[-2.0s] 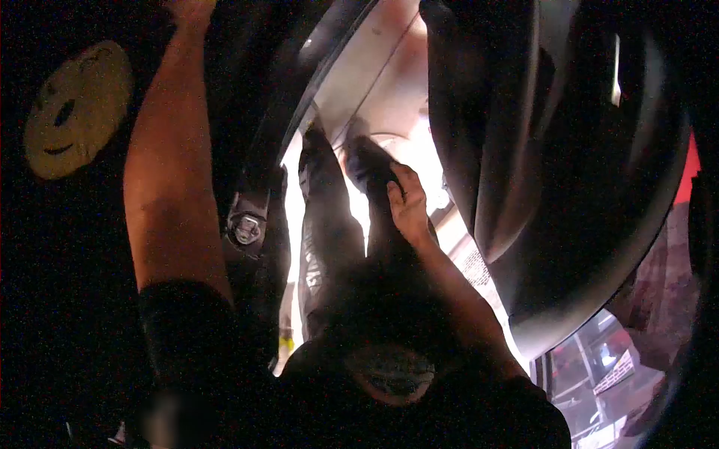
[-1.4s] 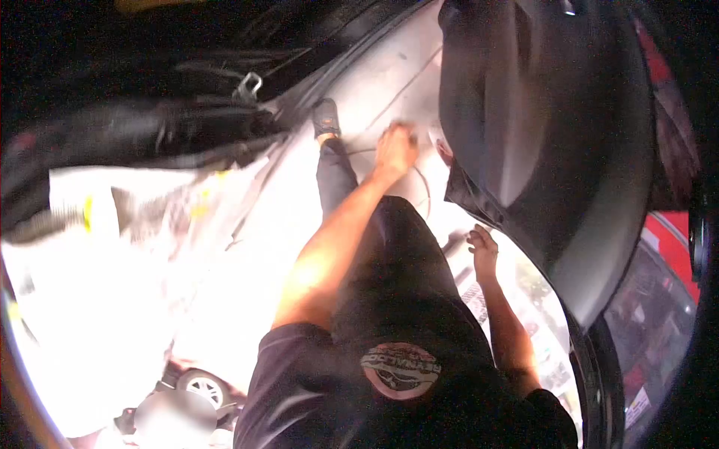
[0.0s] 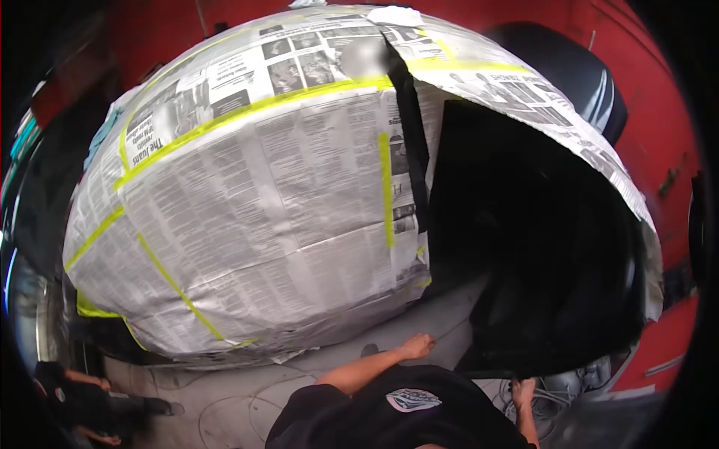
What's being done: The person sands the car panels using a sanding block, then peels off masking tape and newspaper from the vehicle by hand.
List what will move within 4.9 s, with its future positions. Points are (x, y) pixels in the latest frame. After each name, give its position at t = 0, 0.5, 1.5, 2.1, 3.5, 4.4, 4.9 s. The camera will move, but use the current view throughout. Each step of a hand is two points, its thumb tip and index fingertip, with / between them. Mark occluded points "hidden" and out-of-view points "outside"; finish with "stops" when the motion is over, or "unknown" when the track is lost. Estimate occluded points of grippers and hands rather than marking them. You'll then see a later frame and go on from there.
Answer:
newspaper-covered car door: (550, 236) (508, 190) (508, 195) hidden hidden hidden hidden
left hand: (432, 344)/(431, 343) (390, 349)/(392, 346) (343, 408)/(344, 409) (281, 396)/(282, 394) (163, 429)/(168, 429) (100, 380)/(103, 380) (86, 340)/(89, 341)
right hand: (512, 381)/(515, 381) (463, 329)/(471, 325) (437, 342)/(437, 346) (366, 344)/(368, 347) (187, 388)/(192, 390) (117, 367)/(120, 368) (107, 336)/(110, 338)

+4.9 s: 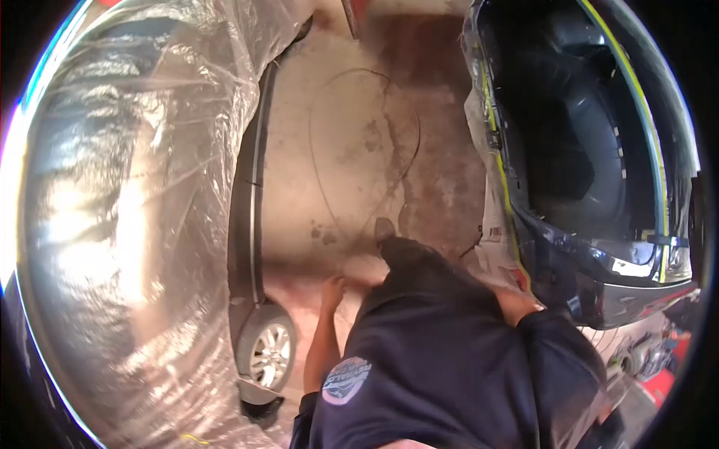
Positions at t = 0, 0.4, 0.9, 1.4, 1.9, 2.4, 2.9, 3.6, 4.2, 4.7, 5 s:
left hand: (341, 281)/(342, 280) (304, 203)/(308, 206) (291, 66)/(292, 70) (323, 27)/(325, 31) outside outside outside outside outside outside outside
right hand: (458, 273)/(457, 272) (400, 156)/(402, 160) (379, 67)/(382, 77) (408, 25)/(409, 32) (420, 42)/(420, 47) (427, 2)/(428, 7) outside outside outside outside outside

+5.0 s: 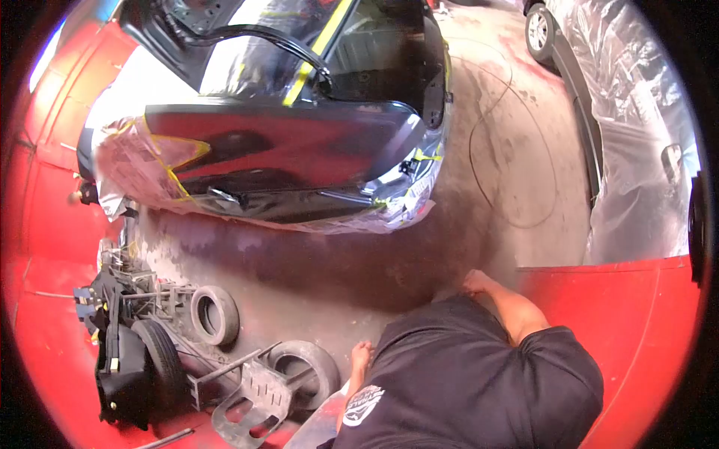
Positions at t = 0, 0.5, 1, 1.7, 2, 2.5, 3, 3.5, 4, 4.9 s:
left hand: (368, 344)/(369, 341) (376, 310)/(377, 311) (414, 275)/(415, 279) (495, 141)/(486, 144) (488, 102)/(483, 106) (473, 76)/(471, 80) (433, 38)/(430, 41) (406, 27)/(405, 30) (401, 34)/(400, 34) (392, 28)/(390, 27)
right hand: (466, 290)/(469, 290) (485, 282)/(485, 284) (523, 238)/(520, 239) (542, 177)/(543, 181) (546, 125)/(546, 129) (521, 72)/(518, 73) (436, 27)/(432, 27) (420, 35)/(420, 35) (415, 28)/(410, 22) (419, 30)/(416, 30)

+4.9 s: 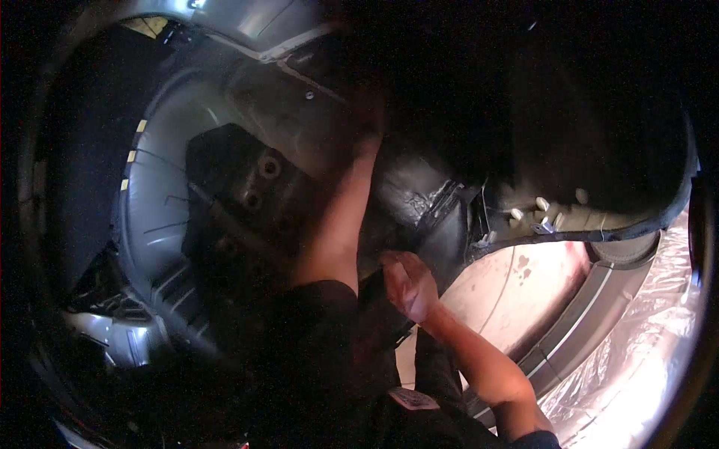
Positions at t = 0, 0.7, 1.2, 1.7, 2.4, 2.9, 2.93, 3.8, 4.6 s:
folded grey and yellow sandpaper: hidden hidden hidden hidden outside outside outside (481, 443) (497, 440)
left hand: (385, 99)/(385, 88) (383, 87)/(385, 83) (333, 187)/(338, 176) (386, 394)/(401, 387) outside/(476, 434) outside/(440, 443) outside/(437, 445) (453, 435)/(475, 412) (460, 418)/(473, 397)
right hand: (390, 274)/(387, 261) (390, 282)/(385, 263) (387, 275)/(383, 261) (441, 382)/(443, 370) outside outside outside (502, 441)/(494, 443) (515, 434)/(502, 448)

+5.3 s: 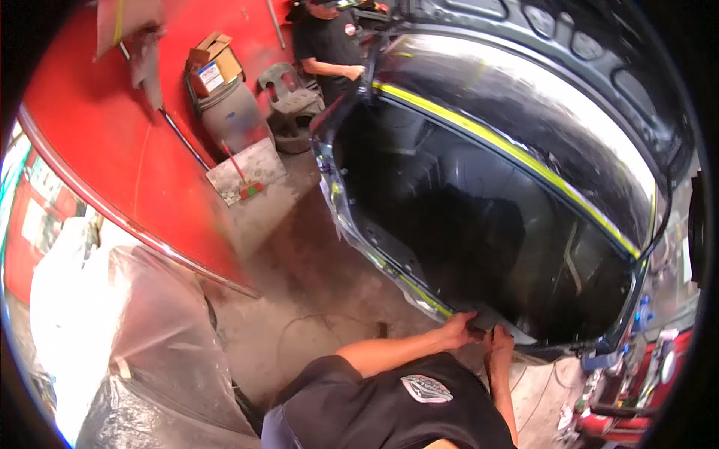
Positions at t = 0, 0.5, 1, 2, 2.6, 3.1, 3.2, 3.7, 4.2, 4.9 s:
folded grey and yellow sandpaper: (483, 321) (443, 285) (437, 292) (469, 332) (473, 342) (471, 344) (468, 343) (476, 350) (436, 370) (399, 356)
left hand: (476, 312)/(484, 317) (439, 279)/(450, 283) (434, 280)/(443, 285) (469, 321)/(471, 331) (473, 331)/(471, 352) (473, 332)/(469, 354) (470, 331)/(465, 352) (477, 341)/(473, 362) (444, 364)/(433, 370) (402, 356)/(394, 352)
right hand: (490, 333)/(495, 335) (444, 292)/(449, 294) (443, 294)/(446, 292) (568, 355)/(568, 356) (564, 356)/(564, 356) (557, 354)/(556, 355) (557, 355)/(556, 355) (558, 353)/(556, 354) (545, 370)/(546, 366) (551, 361)/(558, 356)

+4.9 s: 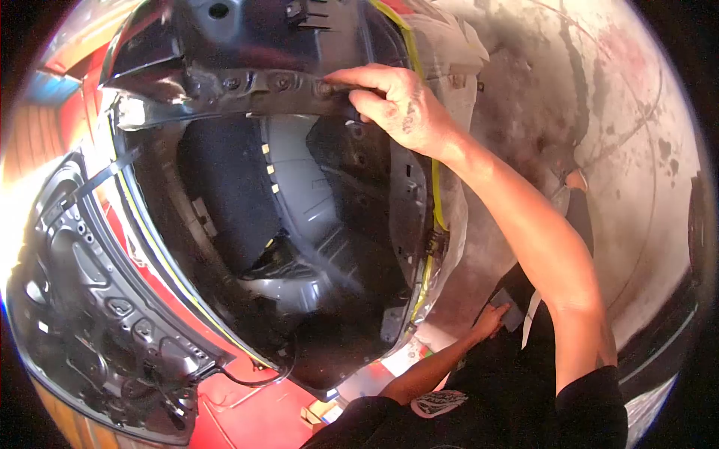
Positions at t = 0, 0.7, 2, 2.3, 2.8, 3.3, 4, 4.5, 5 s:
small black clip: hidden hidden (347, 86) (326, 90) (330, 90) (323, 90) (329, 88) (326, 90) hidden
right hand: (359, 96)/(337, 82) (347, 105)/(330, 91) (352, 95)/(348, 82) (336, 92)/(334, 82) (339, 94)/(340, 83) (334, 92)/(335, 83) (338, 93)/(335, 83) (330, 93)/(339, 86) (327, 90)/(344, 89)

